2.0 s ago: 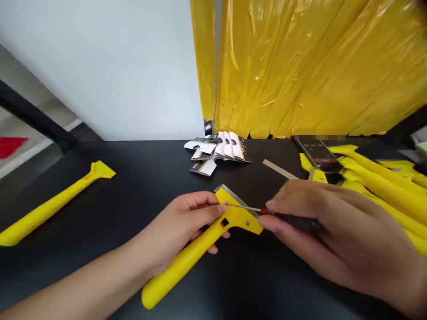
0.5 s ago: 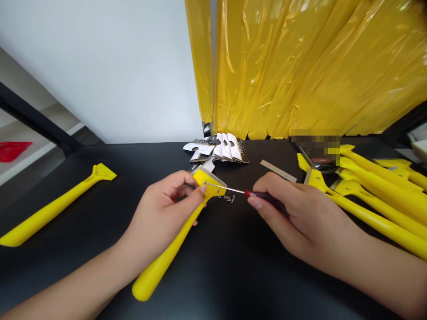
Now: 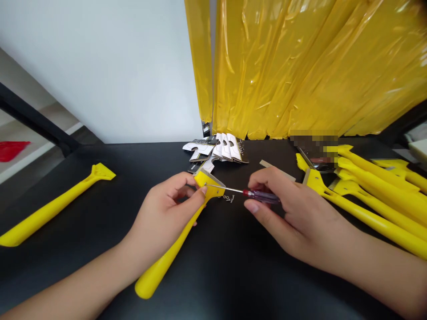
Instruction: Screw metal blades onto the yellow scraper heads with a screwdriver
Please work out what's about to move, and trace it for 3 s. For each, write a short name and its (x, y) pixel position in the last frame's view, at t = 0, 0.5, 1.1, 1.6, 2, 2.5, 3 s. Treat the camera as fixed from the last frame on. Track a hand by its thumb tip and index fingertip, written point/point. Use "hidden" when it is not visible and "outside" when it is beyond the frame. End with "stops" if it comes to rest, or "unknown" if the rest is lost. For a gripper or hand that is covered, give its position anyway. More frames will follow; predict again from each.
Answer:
screwdriver with red and purple handle: (250, 193) (246, 194) (242, 194) (247, 196) (242, 193) (240, 196) (243, 198)
yellow scraper with blade: (180, 238) (180, 237) (181, 237) (181, 238) (181, 240) (171, 255) (164, 261)
left hand: (210, 188)/(204, 194) (210, 187)/(203, 193) (209, 190)/(204, 194) (209, 188)/(202, 193) (208, 190)/(203, 196) (204, 190)/(205, 193) (201, 191)/(205, 189)
right hand: (250, 203)/(256, 205) (249, 199)/(261, 211) (245, 203)/(256, 209) (249, 201)/(250, 201) (245, 196)/(253, 208) (241, 199)/(254, 219) (247, 191)/(260, 219)

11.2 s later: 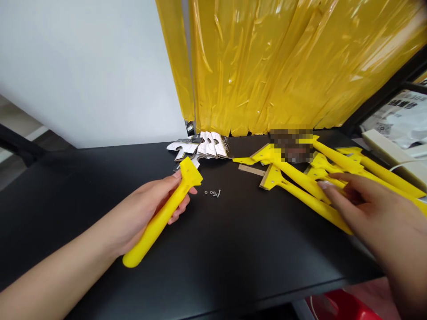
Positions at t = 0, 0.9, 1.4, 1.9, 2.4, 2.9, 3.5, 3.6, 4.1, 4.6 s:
screwdriver with red and purple handle: (339, 189) (385, 163) (280, 182) (232, 185) (221, 200) (235, 169) (238, 176) (237, 176) (234, 168) (254, 139)
yellow scraper handle without blade: (165, 212) (131, 201) (112, 194) (102, 196) stops
yellow scraper with blade: (337, 157) (347, 143) (222, 159) (147, 201) (161, 227) (161, 256) (161, 243) (162, 241) (157, 213) (155, 211)
right hand: (323, 184)/(331, 180) (359, 162)/(373, 153) (248, 184)/(258, 182) (224, 191)/(217, 193) (221, 197)/(210, 189) (215, 183)/(220, 185) (216, 186)/(218, 203) (216, 186)/(221, 204) (232, 180)/(227, 171) (252, 137)/(252, 141)

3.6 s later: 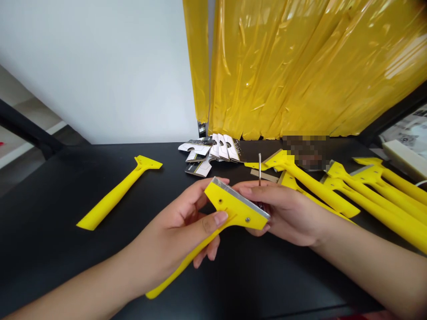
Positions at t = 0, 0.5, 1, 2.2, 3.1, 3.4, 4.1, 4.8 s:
screwdriver with red and purple handle: (260, 181) (250, 172) (277, 144) (270, 166) (262, 178) (261, 178) (259, 182) (254, 187)
yellow scraper with blade: (197, 248) (178, 215) (176, 212) (183, 225) (189, 246) (189, 245) (188, 242) (188, 241)
left hand: (230, 208)/(231, 189) (194, 171)/(191, 182) (194, 169)/(189, 180) (209, 185)/(208, 189) (225, 205)/(223, 209) (224, 205)/(222, 209) (224, 204)/(222, 208) (222, 202)/(219, 204)
right hand: (239, 191)/(241, 210) (247, 185)/(243, 175) (276, 142)/(274, 145) (274, 151)/(274, 162) (263, 165)/(265, 177) (262, 165)/(263, 175) (256, 182)/(263, 182) (253, 187)/(260, 187)

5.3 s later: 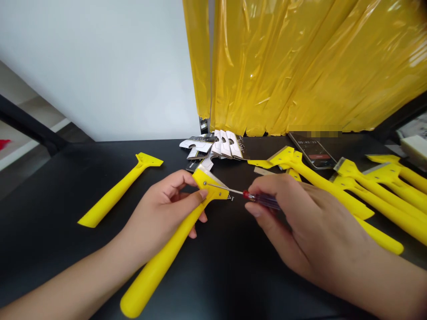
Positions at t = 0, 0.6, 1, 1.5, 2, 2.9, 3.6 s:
screwdriver with red and purple handle: (248, 196) (249, 191) (246, 193) (244, 190) (242, 189) (243, 186) (238, 187)
yellow scraper with blade: (173, 244) (172, 242) (172, 236) (172, 232) (174, 231) (175, 228) (173, 225)
left hand: (217, 193)/(203, 194) (215, 193)/(201, 194) (213, 191)/(200, 191) (210, 189)/(198, 187) (209, 187)/(196, 186) (208, 186)/(194, 184) (203, 184)/(193, 177)
right hand: (254, 203)/(256, 201) (250, 200)/(256, 194) (249, 201)/(254, 202) (247, 201)/(252, 201) (243, 196)/(250, 202) (242, 193)/(249, 197) (238, 191)/(240, 205)

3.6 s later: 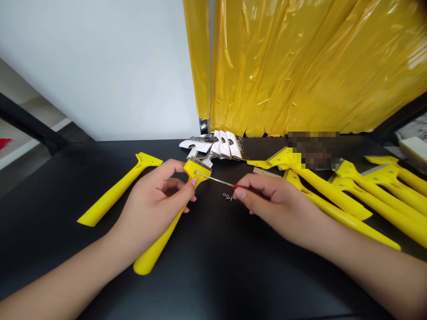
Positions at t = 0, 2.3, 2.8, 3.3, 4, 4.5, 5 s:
screwdriver with red and purple handle: (236, 187) hidden hidden hidden (266, 186) (261, 188) (268, 190)
yellow scraper handle without blade: (118, 188) (123, 182) (125, 191) (156, 192) (177, 198) (186, 200) (182, 210)
yellow clamp plate with holes: (258, 164) (258, 164) (258, 164) (260, 163) (242, 181) (239, 178) (239, 178)
metal blade strip: (264, 172) (264, 172) (264, 172) (264, 172) (262, 182) stops
left hand: (202, 183)/(192, 177) (147, 177)/(130, 179) (147, 180)/(137, 186) (175, 183)/(163, 185) (199, 194)/(189, 195) (207, 200)/(206, 183) (205, 195)/(208, 186)

